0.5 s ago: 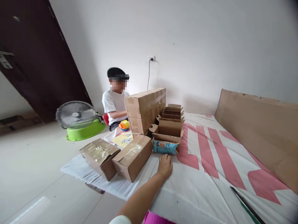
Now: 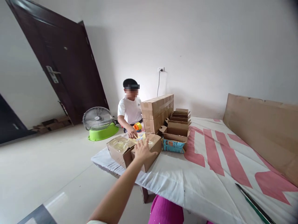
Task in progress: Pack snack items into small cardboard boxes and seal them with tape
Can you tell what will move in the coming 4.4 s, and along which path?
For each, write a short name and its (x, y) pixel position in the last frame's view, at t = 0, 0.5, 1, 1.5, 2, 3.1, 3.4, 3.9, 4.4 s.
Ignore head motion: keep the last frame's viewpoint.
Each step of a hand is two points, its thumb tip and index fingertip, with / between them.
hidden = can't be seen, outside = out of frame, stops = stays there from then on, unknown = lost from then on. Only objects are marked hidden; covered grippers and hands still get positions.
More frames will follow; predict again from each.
small cardboard box with tape patch: (148, 151) (166, 177) (197, 176) (197, 177) (199, 177) (206, 176) (205, 176) (208, 177) (209, 178)
green utility knife: (254, 204) (254, 204) (253, 199) (194, 165) (202, 166) (217, 166) (204, 162) (213, 166) (262, 184)
left hand: (156, 153)/(148, 140) (159, 180)/(165, 159) (183, 176)/(178, 162) (184, 182)/(181, 170) (185, 182)/(182, 170) (186, 174)/(183, 163) (187, 173)/(185, 166) (188, 174)/(187, 167) (185, 174)/(188, 173)

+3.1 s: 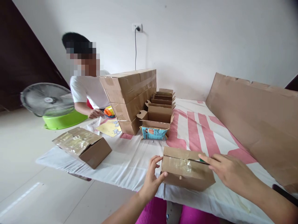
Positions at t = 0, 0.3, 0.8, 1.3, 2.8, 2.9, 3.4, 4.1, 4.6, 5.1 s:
small cardboard box with tape patch: (187, 169) (187, 169) (190, 170) (191, 171) (195, 172) (196, 174) (189, 174) (194, 171) (194, 169) (197, 172)
green utility knife: (201, 162) (187, 158) (197, 161) (239, 172) hidden hidden (241, 187) stops
small scrap of tape: hidden hidden hidden hidden hidden hidden (165, 172) (196, 208) (268, 195) outside
left hand: (166, 173)/(163, 159) (167, 171)/(166, 162) (169, 172)/(167, 163) (165, 172)/(169, 171) (164, 169)/(167, 166) (164, 168)/(167, 167) (159, 172)/(163, 174) (184, 202)/(191, 205) (181, 190)/(186, 189) (183, 191)/(188, 189)
right hand: (215, 164)/(200, 157) (202, 160)/(187, 154) (210, 160)/(196, 159) (236, 170)/(228, 162) (218, 168)/(217, 160) (218, 169)/(217, 161) (209, 180)/(208, 171) (203, 209)/(201, 202) (270, 196)/(271, 198) (292, 218)/(296, 222)

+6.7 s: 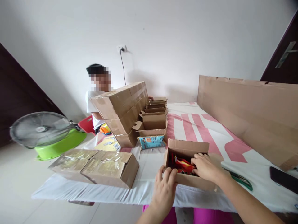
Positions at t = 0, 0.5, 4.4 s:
red snack packet: (183, 165) (221, 153) (191, 166)
small cardboard box with tape patch: (189, 165) (163, 151) (157, 137)
left hand: (171, 182)/(176, 170) (149, 160)/(152, 158) (158, 151)/(154, 146)
right hand: (194, 169)/(193, 167) (235, 160)/(234, 155) (199, 168)/(199, 163)

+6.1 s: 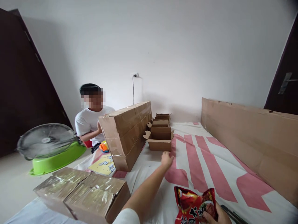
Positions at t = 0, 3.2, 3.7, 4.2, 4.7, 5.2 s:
red snack packet: (195, 206) (155, 152) stops
small box covered in shiny tape: (99, 198) (99, 198) (99, 198) (99, 198) (99, 198) (176, 209)
small box covered in shiny tape: (61, 189) (77, 178) (79, 183) (105, 188) stops
left hand: (174, 154)/(172, 152) (59, 185)/(64, 187) (62, 176)/(62, 181) outside/(102, 222) (144, 223)/(138, 206) (154, 219)/(155, 205)

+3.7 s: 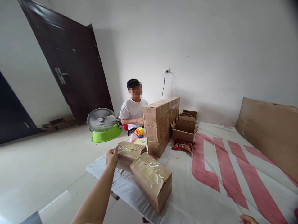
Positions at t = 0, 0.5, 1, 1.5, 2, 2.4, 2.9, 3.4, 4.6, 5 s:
green utility knife: outside outside outside outside outside (251, 198) (224, 194) (251, 212) outside outside
small box covered in shiny tape: (151, 180) (151, 180) (151, 180) (226, 205) (231, 211) (227, 209) (225, 211) (237, 218) outside outside
small box covered in shiny tape: (128, 155) (147, 165) stops
left hand: (118, 146)/(117, 150) (148, 193)/(143, 189) (178, 205)/(172, 189) (191, 205)/(188, 193) (199, 218)/(191, 194) (200, 218)/(199, 202) (197, 216)/(199, 204) (198, 216)/(202, 205) (206, 223)/(204, 208) (205, 220)/(203, 205)

